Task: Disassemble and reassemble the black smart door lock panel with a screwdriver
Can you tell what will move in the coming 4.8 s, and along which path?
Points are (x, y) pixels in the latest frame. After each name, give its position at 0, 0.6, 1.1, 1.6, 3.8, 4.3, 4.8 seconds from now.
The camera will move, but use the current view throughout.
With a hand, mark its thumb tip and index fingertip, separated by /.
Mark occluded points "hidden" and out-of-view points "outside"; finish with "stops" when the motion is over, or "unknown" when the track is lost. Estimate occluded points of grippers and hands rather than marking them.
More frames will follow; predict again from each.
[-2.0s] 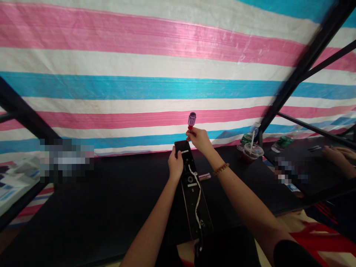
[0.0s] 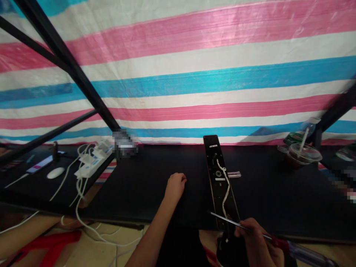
screwdriver with purple and red handle: (275, 242) (282, 236) (280, 235) (281, 237) hidden hidden hidden
left hand: (185, 180)/(187, 181) (180, 179)/(180, 174) (186, 179)/(188, 178) (181, 181)/(183, 178) (209, 212)/(199, 212) (213, 225)/(203, 225) (215, 224)/(207, 227)
right hand: (256, 230)/(246, 226) (264, 227)/(252, 220) (261, 227)/(250, 221) (263, 230)/(253, 224) unknown

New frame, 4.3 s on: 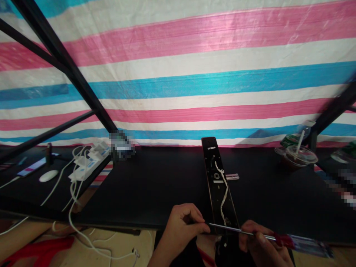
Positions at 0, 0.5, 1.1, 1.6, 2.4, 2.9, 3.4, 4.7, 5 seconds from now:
screwdriver with purple and red handle: hidden hidden (257, 228) (258, 195) (219, 169) (218, 165) (224, 159) (218, 162) (227, 166)
left hand: (211, 230)/(202, 230) (213, 228)/(205, 232) (216, 230)/(219, 233) (210, 190)/(204, 182) (211, 191)/(209, 180) stops

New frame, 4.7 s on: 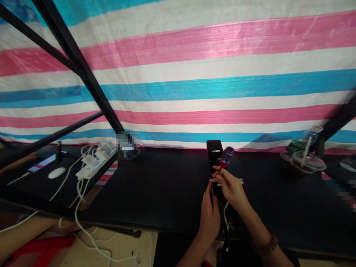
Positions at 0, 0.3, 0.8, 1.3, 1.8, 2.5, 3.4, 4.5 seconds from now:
screwdriver with purple and red handle: (222, 165) (232, 170) (232, 166) (224, 163) (242, 169) (285, 180) (260, 189) (260, 189)
left hand: (214, 196)/(212, 184) (214, 195)/(212, 183) (215, 196)/(211, 184) (215, 196)/(211, 183) (216, 194)/(217, 179) (219, 195)/(218, 179) (216, 194)/(212, 177) (213, 192)/(209, 176)
right hand: (217, 175)/(214, 173) (216, 174)/(217, 174) (216, 174)/(215, 174) (214, 174)/(212, 172) (218, 173)/(219, 177) (263, 188)/(260, 191) (238, 180)/(236, 175) (230, 188)/(224, 184)

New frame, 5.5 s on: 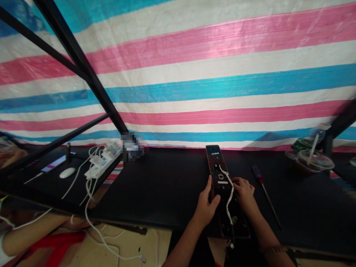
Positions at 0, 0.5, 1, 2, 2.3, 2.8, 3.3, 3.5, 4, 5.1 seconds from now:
left hand: (219, 195)/(211, 176) (217, 193)/(210, 175) (218, 197)/(211, 175) (217, 195)/(213, 178) (217, 196)/(214, 179) (216, 193)/(216, 184) (216, 194)/(212, 179) (218, 198)/(213, 179) (217, 194)/(215, 179) (218, 191)/(219, 180)

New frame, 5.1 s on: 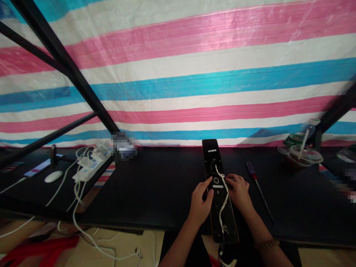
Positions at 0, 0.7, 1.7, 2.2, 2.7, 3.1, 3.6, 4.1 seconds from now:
screwdriver with purple and red handle: (258, 184) (258, 184) (231, 161) (219, 176) (212, 173) (216, 171) (216, 177) (219, 181)
left hand: (212, 190)/(213, 178) (211, 190)/(213, 182) (212, 189)/(208, 175) (212, 189)/(212, 177) (212, 190)/(211, 179) (211, 186)/(211, 178) (210, 182)/(214, 177) (210, 182)/(215, 177)
right hand: (226, 185)/(222, 181) (258, 191)/(263, 188) (219, 172)/(216, 172) (215, 181)/(211, 182) (211, 179)/(207, 181) (213, 179)/(207, 177) (213, 182)/(206, 179) (213, 181)/(208, 177)

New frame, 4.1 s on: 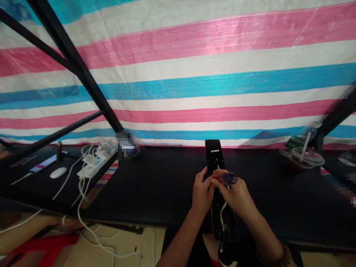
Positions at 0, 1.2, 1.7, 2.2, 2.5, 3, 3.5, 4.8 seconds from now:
screwdriver with purple and red handle: (222, 179) (225, 178) (217, 171) (222, 171) (221, 170) (221, 169) (220, 169) (221, 173)
right hand: (216, 180)/(211, 175) (216, 180)/(210, 174) (215, 177)/(210, 174) (215, 176)/(213, 174) (214, 175)/(213, 173) (215, 174)/(215, 169) (215, 176)/(211, 172) (214, 177)/(214, 174)

